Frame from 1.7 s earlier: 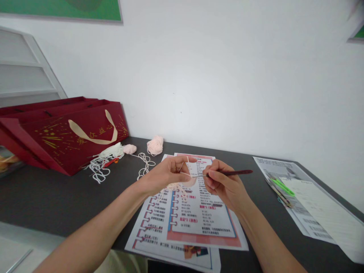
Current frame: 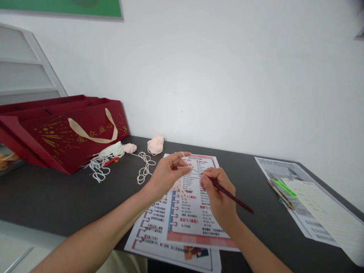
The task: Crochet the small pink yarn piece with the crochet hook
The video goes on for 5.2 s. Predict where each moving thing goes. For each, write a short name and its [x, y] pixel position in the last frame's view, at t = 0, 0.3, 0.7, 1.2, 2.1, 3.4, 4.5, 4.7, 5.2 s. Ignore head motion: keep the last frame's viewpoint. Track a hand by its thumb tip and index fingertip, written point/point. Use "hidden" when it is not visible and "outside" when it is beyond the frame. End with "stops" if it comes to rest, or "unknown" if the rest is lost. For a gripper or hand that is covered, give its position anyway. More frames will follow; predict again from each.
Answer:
dark red crochet hook: [222, 190] [221, 189] [228, 181] [202, 205] [228, 181] [209, 207] [221, 198] [227, 183] [203, 205]
small pink crocheted piece: [187, 172] [186, 173] [187, 174] [190, 181] [182, 186] [189, 180] [188, 175] [187, 175] [190, 182]
left hand: [194, 168]/[193, 155] [191, 168]/[190, 168] [192, 170]/[190, 172] [198, 175]/[199, 164] [185, 182]/[196, 170] [198, 177]/[199, 164] [192, 171]/[195, 160] [194, 173]/[196, 160] [199, 175]/[200, 163]
right hand: [203, 176]/[204, 182] [201, 177]/[203, 183] [207, 173]/[210, 179] [196, 186]/[190, 185] [208, 182]/[212, 182] [196, 187]/[192, 189] [204, 184]/[205, 191] [206, 174]/[210, 182] [197, 187]/[191, 186]

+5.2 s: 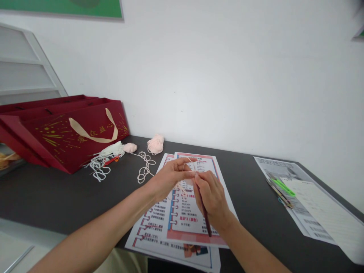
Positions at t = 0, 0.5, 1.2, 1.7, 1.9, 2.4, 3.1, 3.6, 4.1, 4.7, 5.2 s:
dark red crochet hook: [202, 203] [224, 179] [225, 175] [228, 185] [220, 195] [208, 203] [224, 185] [203, 202] [223, 179] [227, 180] [228, 181]
small pink crocheted piece: [189, 180] [185, 178] [184, 182] [188, 177] [187, 174] [190, 181] [187, 171] [190, 179] [185, 176] [181, 185] [186, 177]
left hand: [198, 174]/[199, 162] [186, 174]/[195, 161] [188, 179]/[196, 169] [194, 173]/[194, 163] [191, 170]/[194, 164] [197, 175]/[199, 164] [191, 169]/[190, 170] [198, 173]/[198, 160] [187, 171]/[195, 159] [183, 180]/[195, 170] [193, 174]/[195, 164]
right hand: [196, 186]/[191, 185] [205, 174]/[207, 175] [210, 174]/[215, 177] [206, 176]/[210, 182] [200, 181]/[203, 186] [196, 183]/[191, 185] [206, 172]/[209, 180] [195, 185]/[189, 183] [205, 174]/[206, 177] [209, 181]/[211, 181] [207, 174]/[211, 180]

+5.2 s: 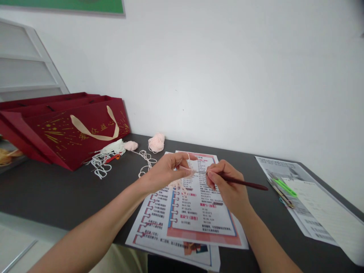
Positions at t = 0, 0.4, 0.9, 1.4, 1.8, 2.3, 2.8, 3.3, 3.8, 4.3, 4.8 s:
dark red crochet hook: [230, 180] [215, 198] [203, 201] [226, 173] [204, 200] [224, 177] [228, 179] [229, 175] [225, 190] [212, 202] [226, 177]
small pink crocheted piece: [188, 175] [188, 170] [190, 177] [188, 170] [191, 178] [187, 175] [184, 182] [189, 176] [189, 172] [192, 180] [189, 167]
left hand: [195, 172]/[196, 162] [193, 168]/[196, 166] [198, 171]/[199, 161] [193, 169]/[195, 163] [200, 173]/[200, 160] [190, 171]/[197, 157] [185, 175]/[196, 166] [193, 174]/[199, 159] [192, 167]/[192, 169] [200, 174]/[201, 163] [193, 165]/[194, 154]
right hand: [209, 173]/[212, 178] [200, 181]/[200, 186] [196, 182]/[192, 183] [209, 166]/[215, 174] [196, 182]/[193, 185] [207, 173]/[209, 175] [209, 180]/[211, 179] [210, 171]/[216, 175] [205, 177]/[207, 184] [198, 184]/[193, 186] [208, 167]/[210, 177]

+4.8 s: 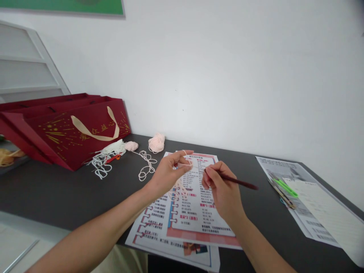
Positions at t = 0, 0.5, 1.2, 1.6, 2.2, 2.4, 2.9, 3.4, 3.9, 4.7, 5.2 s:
dark red crochet hook: [225, 177] [225, 172] [222, 181] [228, 180] [228, 174] [229, 178] [219, 193] [202, 200] [227, 174] [218, 194] [226, 176]
small pink crocheted piece: [188, 168] [189, 172] [188, 174] [183, 180] [188, 177] [189, 174] [189, 169] [189, 177] [189, 170] [189, 178] [185, 178]
left hand: [192, 165]/[193, 154] [195, 170]/[197, 153] [191, 169]/[196, 157] [185, 175]/[195, 164] [194, 174]/[198, 161] [194, 171]/[197, 160] [192, 168]/[193, 172] [198, 171]/[197, 160] [193, 167]/[193, 154] [196, 173]/[200, 161] [187, 172]/[196, 162]
right hand: [207, 168]/[209, 177] [207, 168]/[211, 175] [205, 173]/[207, 175] [208, 178]/[210, 178] [210, 170]/[216, 176] [208, 171]/[213, 178] [201, 178]/[202, 183] [196, 181]/[192, 184] [209, 167]/[215, 176] [200, 180]/[200, 180] [209, 173]/[213, 173]

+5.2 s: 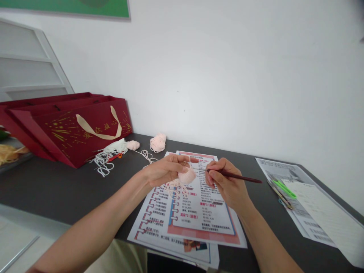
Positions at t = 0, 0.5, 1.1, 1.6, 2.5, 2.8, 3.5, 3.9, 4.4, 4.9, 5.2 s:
dark red crochet hook: [226, 174] [227, 173] [231, 178] [212, 199] [223, 172] [204, 199] [227, 176] [230, 177] [230, 174] [231, 182] [220, 194]
small pink crocheted piece: [187, 176] [186, 180] [190, 175] [191, 176] [191, 171] [191, 178] [186, 176] [185, 181] [190, 175] [191, 171] [190, 169]
left hand: [189, 171]/[198, 161] [190, 175]/[198, 166] [197, 172]/[199, 159] [200, 173]/[200, 160] [197, 170]/[198, 156] [201, 172]/[201, 162] [189, 172]/[198, 162] [188, 177]/[198, 166] [194, 173]/[199, 161] [196, 169]/[198, 156] [194, 167]/[198, 162]
right hand: [210, 172]/[214, 172] [214, 170]/[218, 174] [211, 170]/[215, 178] [198, 181]/[196, 184] [208, 167]/[210, 174] [197, 182]/[193, 181] [211, 175]/[213, 175] [212, 176]/[215, 176] [213, 169]/[218, 175] [210, 172]/[213, 180] [203, 179]/[204, 183]

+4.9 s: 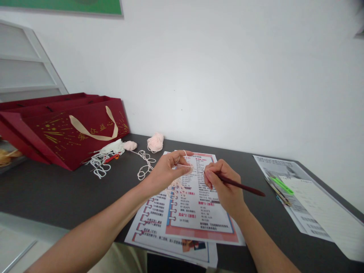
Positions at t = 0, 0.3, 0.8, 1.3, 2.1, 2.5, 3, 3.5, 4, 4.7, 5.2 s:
dark red crochet hook: [228, 180] [218, 193] [207, 201] [225, 177] [212, 196] [217, 184] [225, 176] [225, 172] [229, 179] [210, 200] [219, 190]
small pink crocheted piece: [188, 171] [187, 169] [189, 178] [188, 169] [190, 177] [188, 175] [184, 177] [184, 183] [188, 174] [189, 178] [188, 168]
left hand: [193, 169]/[195, 155] [191, 166]/[195, 161] [197, 171]/[198, 159] [193, 167]/[194, 153] [198, 170]/[197, 154] [192, 169]/[196, 157] [186, 172]/[195, 160] [187, 178]/[198, 168] [194, 172]/[196, 159] [198, 172]/[198, 159] [192, 165]/[193, 152]
right hand: [207, 171]/[210, 179] [200, 178]/[201, 183] [196, 181]/[190, 182] [207, 168]/[209, 176] [197, 177]/[196, 178] [200, 175]/[201, 176] [206, 175]/[209, 175] [211, 171]/[216, 174] [207, 170]/[211, 178] [196, 182]/[190, 184] [202, 176]/[203, 180]

